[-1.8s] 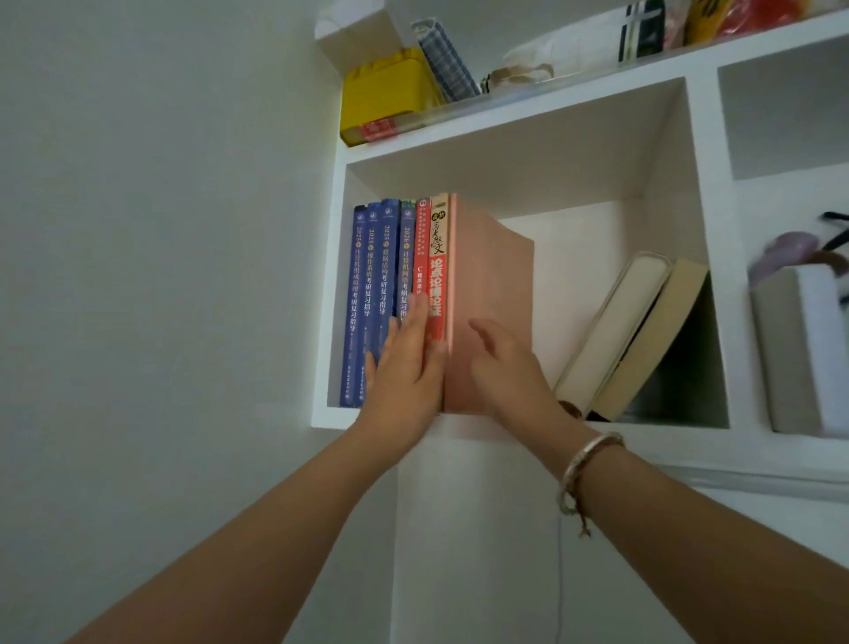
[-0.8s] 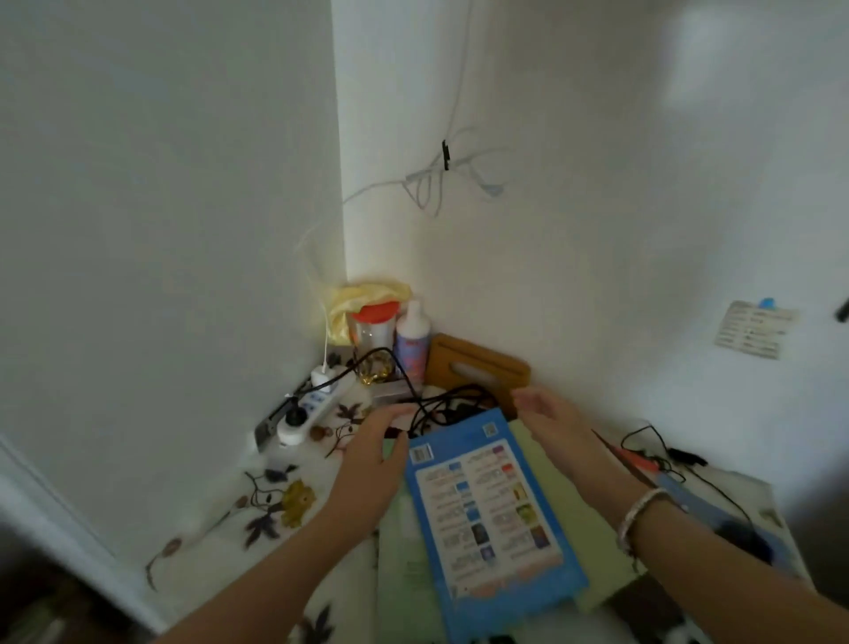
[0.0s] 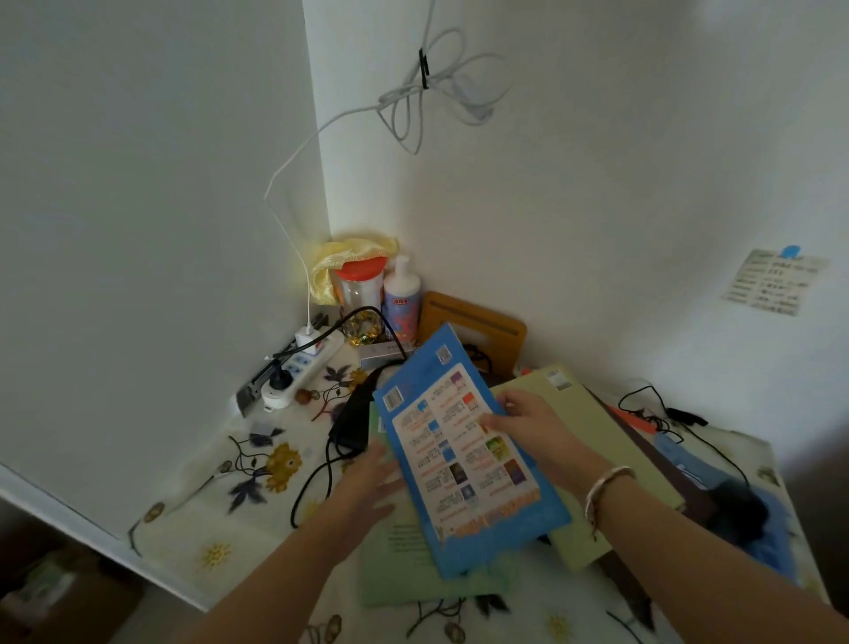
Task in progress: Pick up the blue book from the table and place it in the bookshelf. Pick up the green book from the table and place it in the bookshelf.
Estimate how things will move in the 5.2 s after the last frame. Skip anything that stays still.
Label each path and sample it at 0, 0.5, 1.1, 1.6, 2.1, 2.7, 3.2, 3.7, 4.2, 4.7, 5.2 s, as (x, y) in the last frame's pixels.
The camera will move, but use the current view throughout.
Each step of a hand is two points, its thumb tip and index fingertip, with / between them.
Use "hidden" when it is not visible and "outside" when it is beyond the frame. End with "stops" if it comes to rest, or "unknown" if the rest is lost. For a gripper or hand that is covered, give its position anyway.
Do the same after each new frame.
blue paperback book: (467, 451) (383, 401) hidden hidden hidden outside hidden hidden hidden hidden hidden
light green book with girl illustration: (405, 551) (405, 551) (405, 551) (405, 551) (405, 551) (405, 551) (405, 551) (405, 551) (431, 498) (441, 497) (407, 540)
left hand: (384, 436)/(401, 450) (344, 379)/(368, 384) outside unknown
right hand: (480, 415)/(491, 419) (459, 364)/(452, 349) outside unknown

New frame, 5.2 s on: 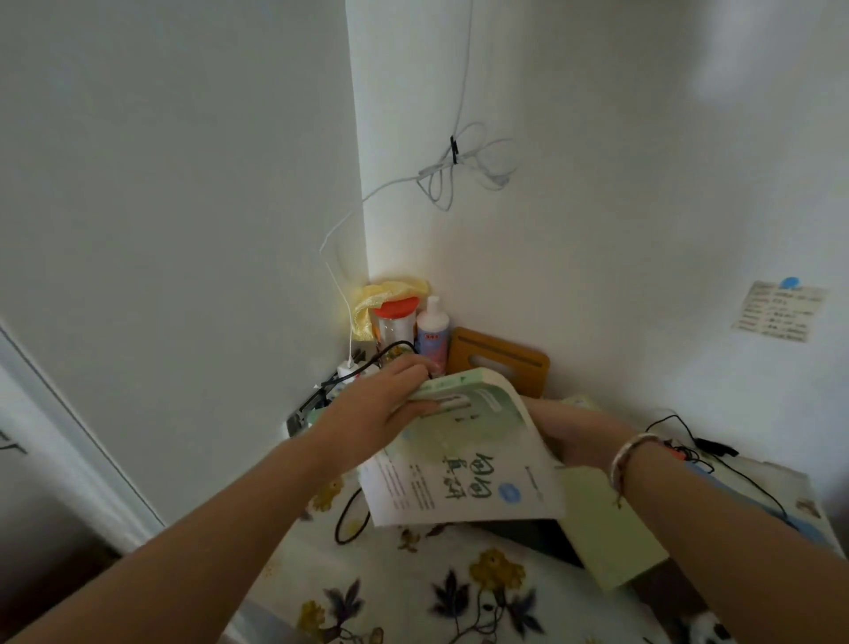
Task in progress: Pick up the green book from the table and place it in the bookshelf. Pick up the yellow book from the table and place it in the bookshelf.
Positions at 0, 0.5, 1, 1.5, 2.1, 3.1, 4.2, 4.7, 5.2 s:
light green book with girl illustration: (462, 458) (283, 102) outside outside outside outside hidden hidden hidden
pale yellow book with whitish front cover: (610, 524) (610, 524) hidden hidden hidden hidden (593, 480) (590, 486) (571, 487)
left hand: (440, 399)/(441, 389) (211, 17)/(186, 76) unknown
right hand: (486, 396)/(475, 421) (479, 2)/(396, 50) outside outside outside outside (634, 480)/(657, 475) (617, 486)/(692, 488) (604, 468)/(619, 495)

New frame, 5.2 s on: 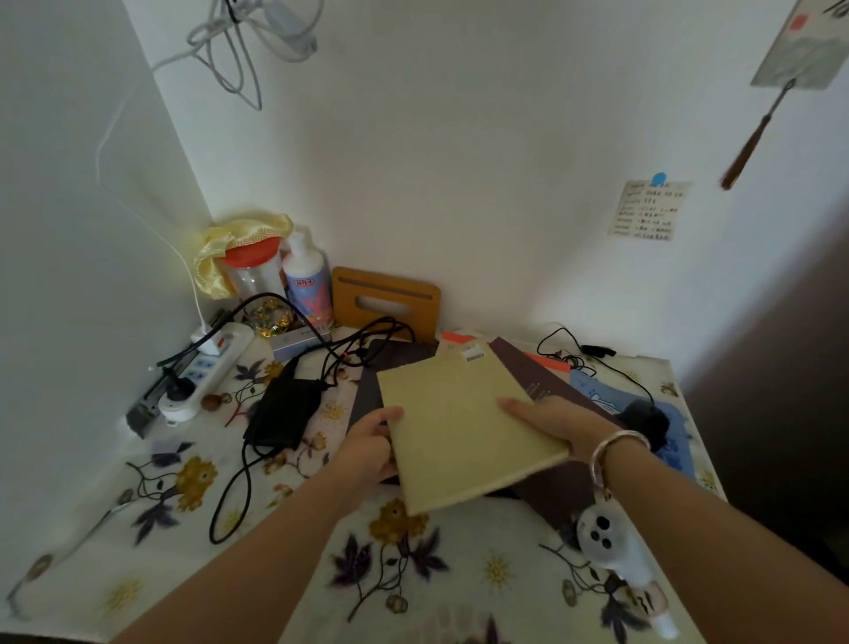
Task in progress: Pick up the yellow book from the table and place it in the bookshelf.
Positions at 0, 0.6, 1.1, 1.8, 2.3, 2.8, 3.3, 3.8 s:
pale yellow book with whitish front cover: (464, 425) (263, 151) hidden hidden hidden hidden hidden hidden
left hand: (388, 458)/(406, 415) (181, 162)/(139, 113) unknown
right hand: (495, 400)/(513, 421) (393, 94)/(329, 178) unknown

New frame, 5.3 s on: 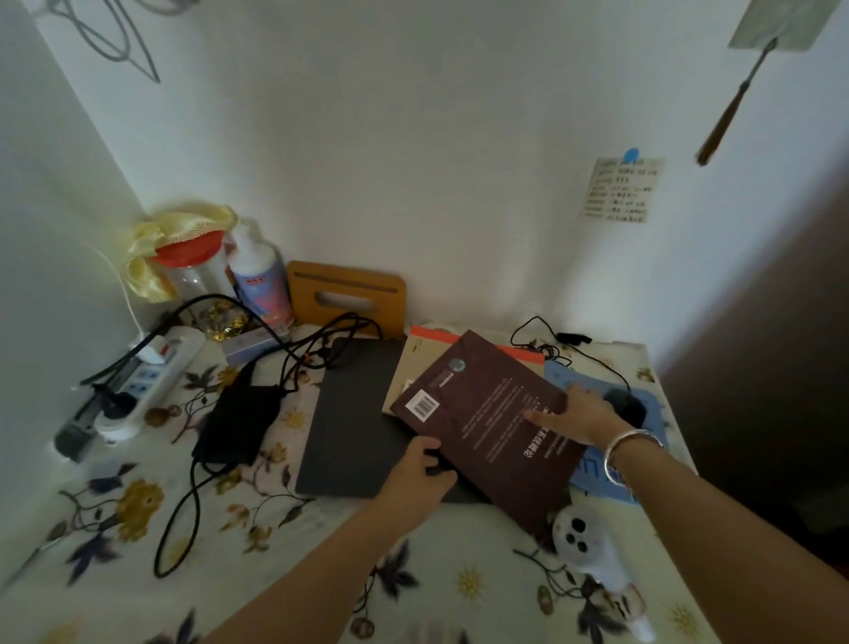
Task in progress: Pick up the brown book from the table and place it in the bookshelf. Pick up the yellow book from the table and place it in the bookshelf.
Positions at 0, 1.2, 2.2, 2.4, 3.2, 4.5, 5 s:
dark brown textbook: (494, 432) (191, 333) hidden hidden hidden hidden hidden
tan book with orange stripe: (422, 365) (422, 365) (422, 365) (422, 365) (422, 365) (422, 365) (463, 381)
left hand: (454, 472)/(443, 446) (259, 417)/(216, 350) unknown
right hand: (519, 412)/(559, 403) (316, 213)/(333, 237) unknown

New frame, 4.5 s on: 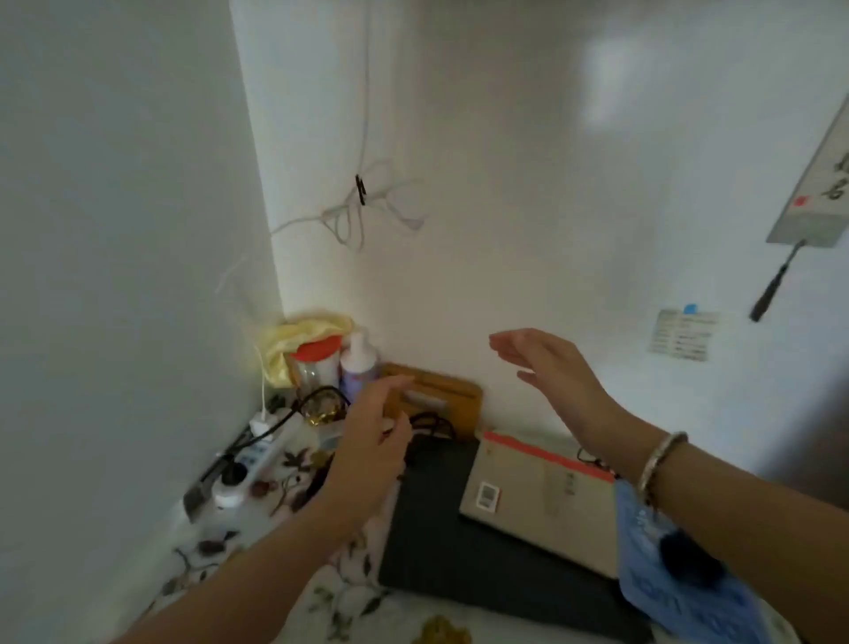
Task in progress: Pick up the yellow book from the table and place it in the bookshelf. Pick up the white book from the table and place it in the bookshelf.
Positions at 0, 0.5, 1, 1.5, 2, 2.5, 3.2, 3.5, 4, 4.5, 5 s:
tan book with orange stripe: (544, 502) (541, 493) (543, 487) (500, 423) (224, 132) hidden outside outside outside stops
left hand: (404, 410)/(421, 379) (471, 548)/(479, 509) (475, 536)/(480, 490) (485, 445)/(494, 397) (204, 168)/(238, 156) unknown
right hand: (517, 337)/(487, 339) (552, 553)/(545, 485) (562, 536)/(544, 492) (547, 405)/(509, 390) (320, 98)/outside outside outside outside outside outside outside

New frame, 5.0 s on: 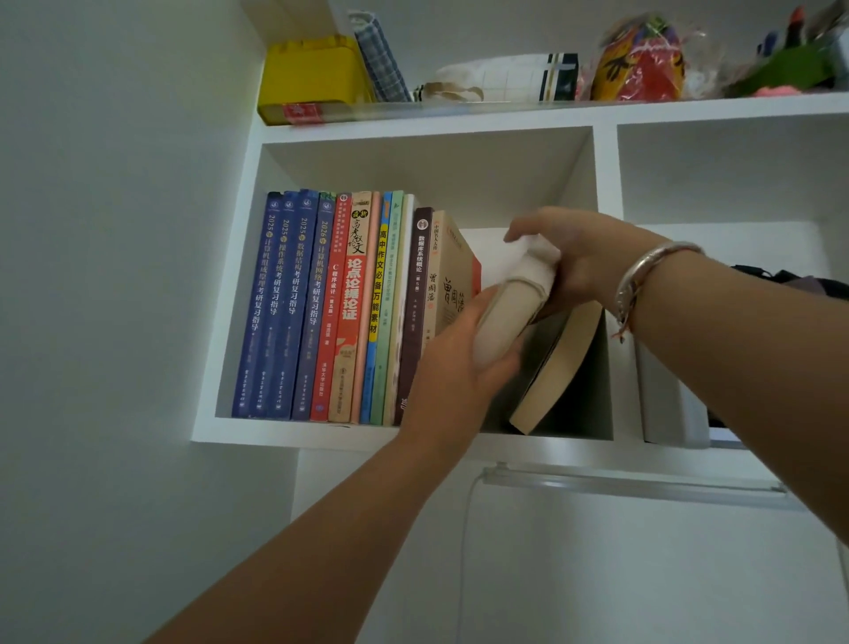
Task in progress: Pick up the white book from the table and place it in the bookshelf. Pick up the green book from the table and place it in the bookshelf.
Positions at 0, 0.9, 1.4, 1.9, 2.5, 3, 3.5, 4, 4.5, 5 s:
thick white book: (515, 305) (484, 326) (480, 337) (489, 301) stops
dark green vocabulary book: (560, 365) (560, 365) (560, 365) (543, 359) (582, 260) (585, 253) (591, 209) (525, 287) (501, 336) (502, 338)
left hand: (527, 334)/(497, 282) (497, 384)/(472, 279) (483, 389)/(475, 296) (481, 361)/(495, 316) (526, 272)/(531, 321) (542, 273)/(559, 283) (556, 230)/(503, 218) (545, 299)/(505, 200) (475, 356)/(476, 291) (427, 392)/(414, 296)
right hand: (494, 249)/(512, 261) (483, 297)/(492, 291) (525, 300)/(517, 320) (529, 326)/(566, 285) (631, 226)/(674, 202) (604, 231)/(667, 217) (681, 209)/(761, 204) (534, 278)/(493, 301) (504, 309)/(487, 340) (506, 307)/(515, 325)

